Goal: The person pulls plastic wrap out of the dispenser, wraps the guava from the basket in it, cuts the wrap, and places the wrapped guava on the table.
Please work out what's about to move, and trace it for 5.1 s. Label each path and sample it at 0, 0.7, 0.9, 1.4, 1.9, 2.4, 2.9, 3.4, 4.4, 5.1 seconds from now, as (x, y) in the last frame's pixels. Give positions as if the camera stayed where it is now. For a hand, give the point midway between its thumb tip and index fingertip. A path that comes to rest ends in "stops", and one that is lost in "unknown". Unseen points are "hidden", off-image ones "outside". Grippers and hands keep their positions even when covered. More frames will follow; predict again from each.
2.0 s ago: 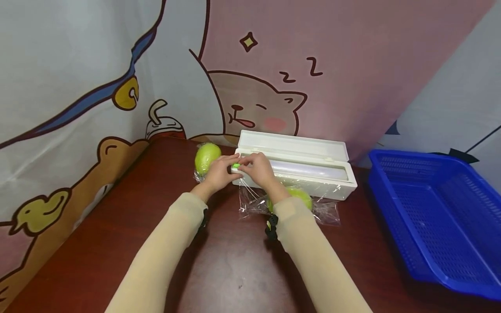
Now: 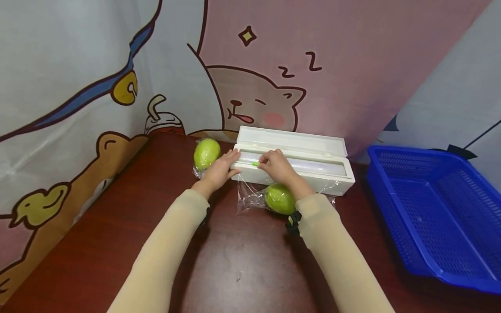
green slide cutter tab: (256, 163) (276, 167) (278, 167) (284, 168) (289, 169) (300, 170) (322, 173) (328, 174) (340, 176) (342, 176)
right hand: (263, 165) (284, 169) (287, 169) (293, 169) (297, 169) (310, 171) (331, 174) (338, 175) (353, 177) (355, 177)

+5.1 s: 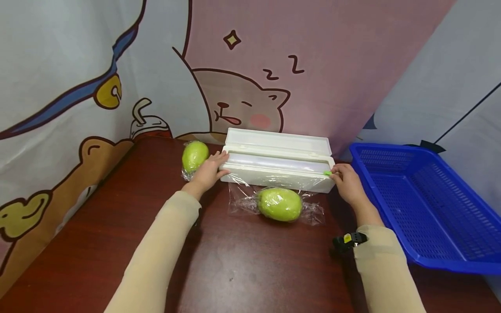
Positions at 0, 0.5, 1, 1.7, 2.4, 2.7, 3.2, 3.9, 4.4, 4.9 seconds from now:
clear plastic wrap sheet: (278, 200) (278, 200) (278, 200) (278, 200) (280, 204) (281, 204) (281, 206) (283, 206) (284, 206) (286, 208)
right hand: (339, 174) (341, 175) (346, 176) (329, 178) (334, 183) (332, 186) (330, 191) (332, 188) (331, 202) (326, 198)

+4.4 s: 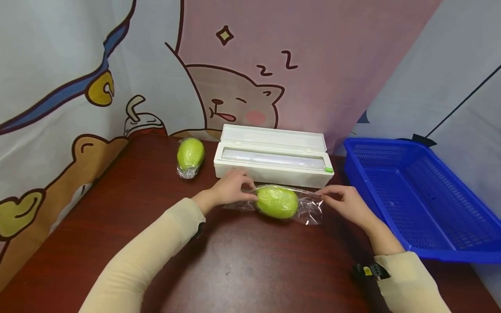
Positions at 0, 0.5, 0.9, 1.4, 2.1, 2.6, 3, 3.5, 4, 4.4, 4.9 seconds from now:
clear plastic wrap sheet: (277, 201) (279, 202) (280, 202) (278, 201) (274, 199) (274, 198) (272, 197) (272, 208) (272, 213) stops
left hand: (263, 197) (264, 196) (265, 196) (275, 191) (266, 191) (250, 193) (258, 211) (274, 195) (276, 198) (282, 200) (279, 196)
right hand: (325, 197) (320, 192) (292, 192) (291, 193) (288, 200) (286, 200) (287, 203) (281, 207) (293, 186) (283, 173) (283, 179)

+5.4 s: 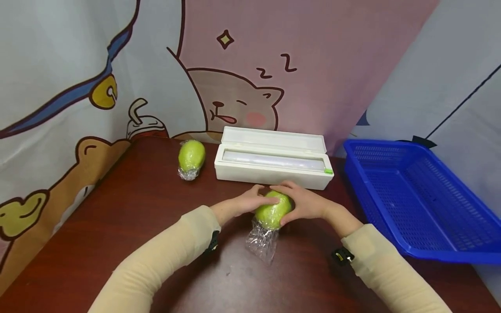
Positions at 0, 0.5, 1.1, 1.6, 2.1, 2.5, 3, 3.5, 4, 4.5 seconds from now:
green guava: (274, 210) (275, 205) (276, 202) (274, 197) (272, 197) (274, 196) (269, 190) (273, 187) (271, 183) (264, 178)
clear plastic wrap sheet: (271, 218) (269, 212) (268, 204) (266, 195) (270, 197) (274, 196) (272, 189) (273, 187) (271, 183) (264, 178)
left hand: (277, 194) (265, 212) (251, 204) (244, 177) (263, 178) (278, 190) (278, 188) (276, 176) (272, 166) (269, 171)
right hand: (280, 206) (282, 202) (283, 198) (283, 192) (282, 193) (285, 193) (293, 178) (289, 174) (280, 175) (276, 175)

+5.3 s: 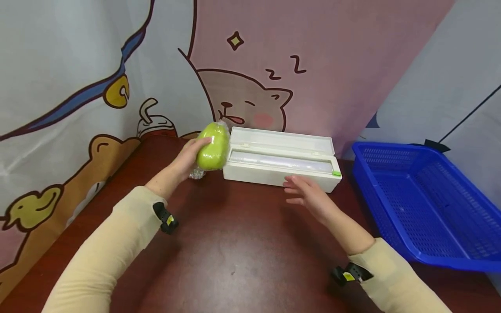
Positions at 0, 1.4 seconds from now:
green guava: (212, 147) (168, 157)
clear plastic wrap sheet: (213, 146) (168, 157)
left hand: (213, 139) (165, 149)
right hand: (294, 177) (308, 196)

